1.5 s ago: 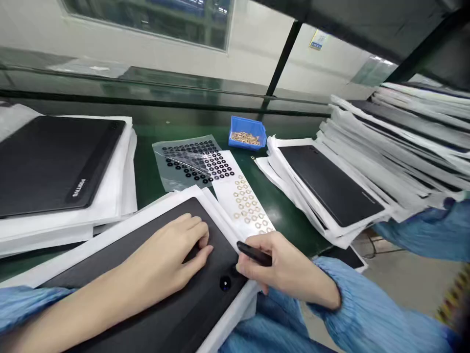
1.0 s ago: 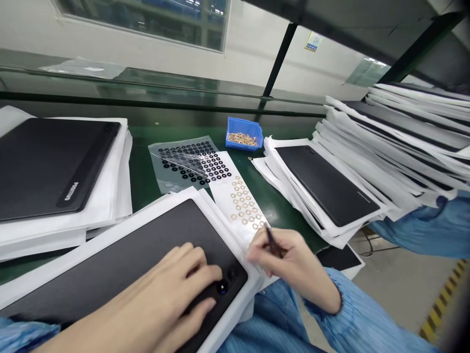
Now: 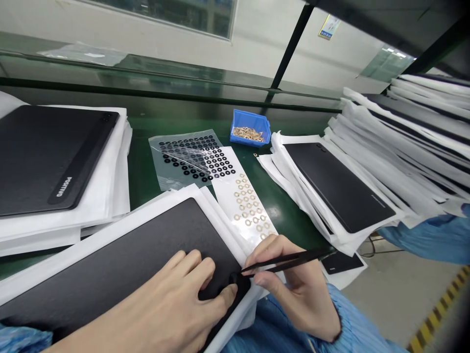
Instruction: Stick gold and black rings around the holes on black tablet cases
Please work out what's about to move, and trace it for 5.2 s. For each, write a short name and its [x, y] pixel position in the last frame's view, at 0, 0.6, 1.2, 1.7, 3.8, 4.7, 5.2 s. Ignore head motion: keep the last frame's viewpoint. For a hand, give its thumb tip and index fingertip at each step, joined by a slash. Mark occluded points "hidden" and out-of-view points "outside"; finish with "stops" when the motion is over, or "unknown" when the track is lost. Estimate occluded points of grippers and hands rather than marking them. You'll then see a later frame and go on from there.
black tweezers: [288, 261] [295, 271] [298, 282] [183, 146] [280, 152] [263, 180] [275, 242]
black tablet case on foam sheet: [132, 279] [132, 279] [132, 279] [132, 279] hidden [23, 156] [23, 156]
clear sheet of black rings: [190, 160] [190, 160] [190, 160] [174, 159] [190, 159] stops
left hand: [208, 302]/[234, 287] [208, 303]/[214, 292] [207, 300]/[210, 294] [211, 301]/[203, 299] unknown
right hand: [253, 271]/[255, 268] [251, 280]/[256, 279] [259, 285]/[269, 291] [166, 159]/[175, 163] [257, 145]/[246, 176] [249, 173]/[253, 183] [267, 236]/[263, 252]

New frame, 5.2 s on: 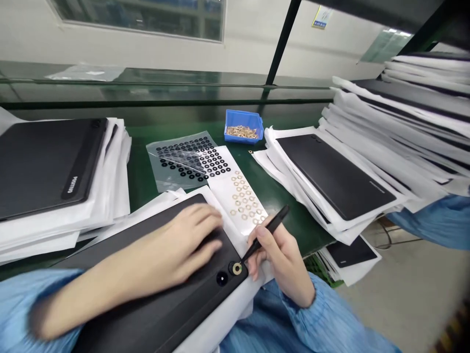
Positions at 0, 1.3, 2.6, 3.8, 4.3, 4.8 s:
black tweezers: [266, 232] [282, 247] [257, 105] [183, 174] [179, 180] [191, 152]
clear sheet of black rings: [187, 163] [187, 163] [187, 163] [187, 163] [187, 157] [187, 153]
left hand: [219, 243]/[226, 230] [223, 296]/[243, 273] [217, 288]/[229, 263] [162, 183]/[154, 190] [162, 173]/[163, 180] [179, 161]/[182, 164]
right hand: [257, 227]/[256, 243] [274, 245]/[268, 249] [249, 103]/[248, 107] [187, 190]/[189, 189] [177, 184]/[187, 185] [182, 164]/[184, 162]

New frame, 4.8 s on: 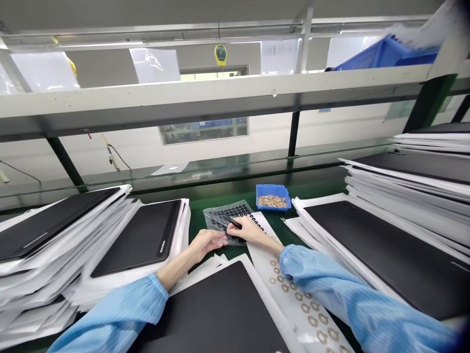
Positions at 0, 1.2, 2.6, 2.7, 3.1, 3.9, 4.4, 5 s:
black tweezers: [232, 221] [238, 220] [290, 325] [289, 325] [293, 298] [275, 280] [294, 236] [318, 265]
black tablet case on foam sheet: [209, 319] [209, 319] [209, 319] [209, 319] [204, 347] [223, 330] [164, 228] [143, 237]
left hand: [224, 229]/[225, 231] [226, 236]/[225, 238] [246, 308]/[236, 319] [246, 307]/[236, 319] [235, 282]/[230, 281] [221, 256]/[221, 263] [151, 190]/[151, 205] [174, 210]/[167, 214]
right hand: [226, 231]/[227, 230] [228, 226]/[230, 229] outside outside [280, 309]/[295, 318] [256, 290]/[263, 290] [277, 239]/[278, 248] [302, 245]/[300, 278]

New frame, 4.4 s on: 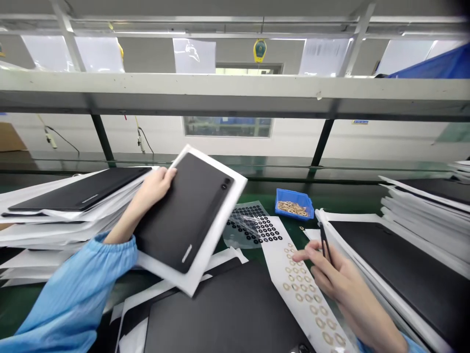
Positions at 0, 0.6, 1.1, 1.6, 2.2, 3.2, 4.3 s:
black tweezers: [325, 245] [346, 280] [316, 274] [328, 298] [343, 325] [363, 350] outside
black tablet case on foam sheet: [185, 212] [163, 216] [161, 213] stops
black tablet case: [220, 317] [220, 317] [241, 322] [226, 343] [220, 329] [222, 323] [225, 327]
gold ring: hidden hidden hidden [298, 331] [304, 351] [305, 346] [304, 347]
left hand: [184, 175]/[181, 188] [201, 196]/[193, 199] [278, 295]/[286, 296] [278, 296]/[284, 294] outside outside outside/[297, 327]
right hand: [307, 244]/[303, 254] [330, 256]/[321, 289] [299, 262]/[307, 274] [311, 284]/[315, 296] [328, 309]/[331, 330] [338, 336]/[336, 341] [348, 347]/[345, 352]

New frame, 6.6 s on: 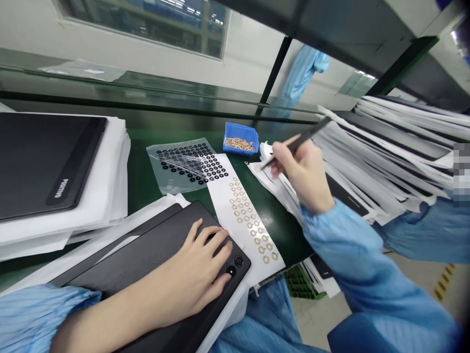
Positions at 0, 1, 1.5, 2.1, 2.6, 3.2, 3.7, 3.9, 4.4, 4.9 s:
black tweezers: [296, 143] [247, 123] [245, 112] [195, 182] [183, 157] [180, 161] [190, 146] [203, 157] [258, 238] [252, 248]
black tablet case: [162, 279] [121, 312] stops
clear sheet of black rings: [186, 165] [186, 165] [186, 165] [186, 158] [190, 172] [193, 172] [189, 172] [188, 171] [191, 169] [191, 169]
left hand: [227, 272]/[233, 252] [230, 279]/[232, 256] [227, 272]/[229, 255] [154, 161]/[156, 164] [173, 165]/[175, 167] [177, 170]/[179, 171] [173, 172]/[172, 171] [168, 172]/[164, 170] [214, 237]/[212, 242] [214, 236]/[212, 240]
right hand: [269, 145]/[276, 153] [239, 125]/[239, 125] [229, 122]/[230, 128] [199, 183]/[190, 184] [179, 166]/[185, 172] [172, 172]/[175, 172] [175, 161]/[177, 165] [188, 176]/[194, 181] [241, 261]/[245, 265] [240, 261]/[251, 264]

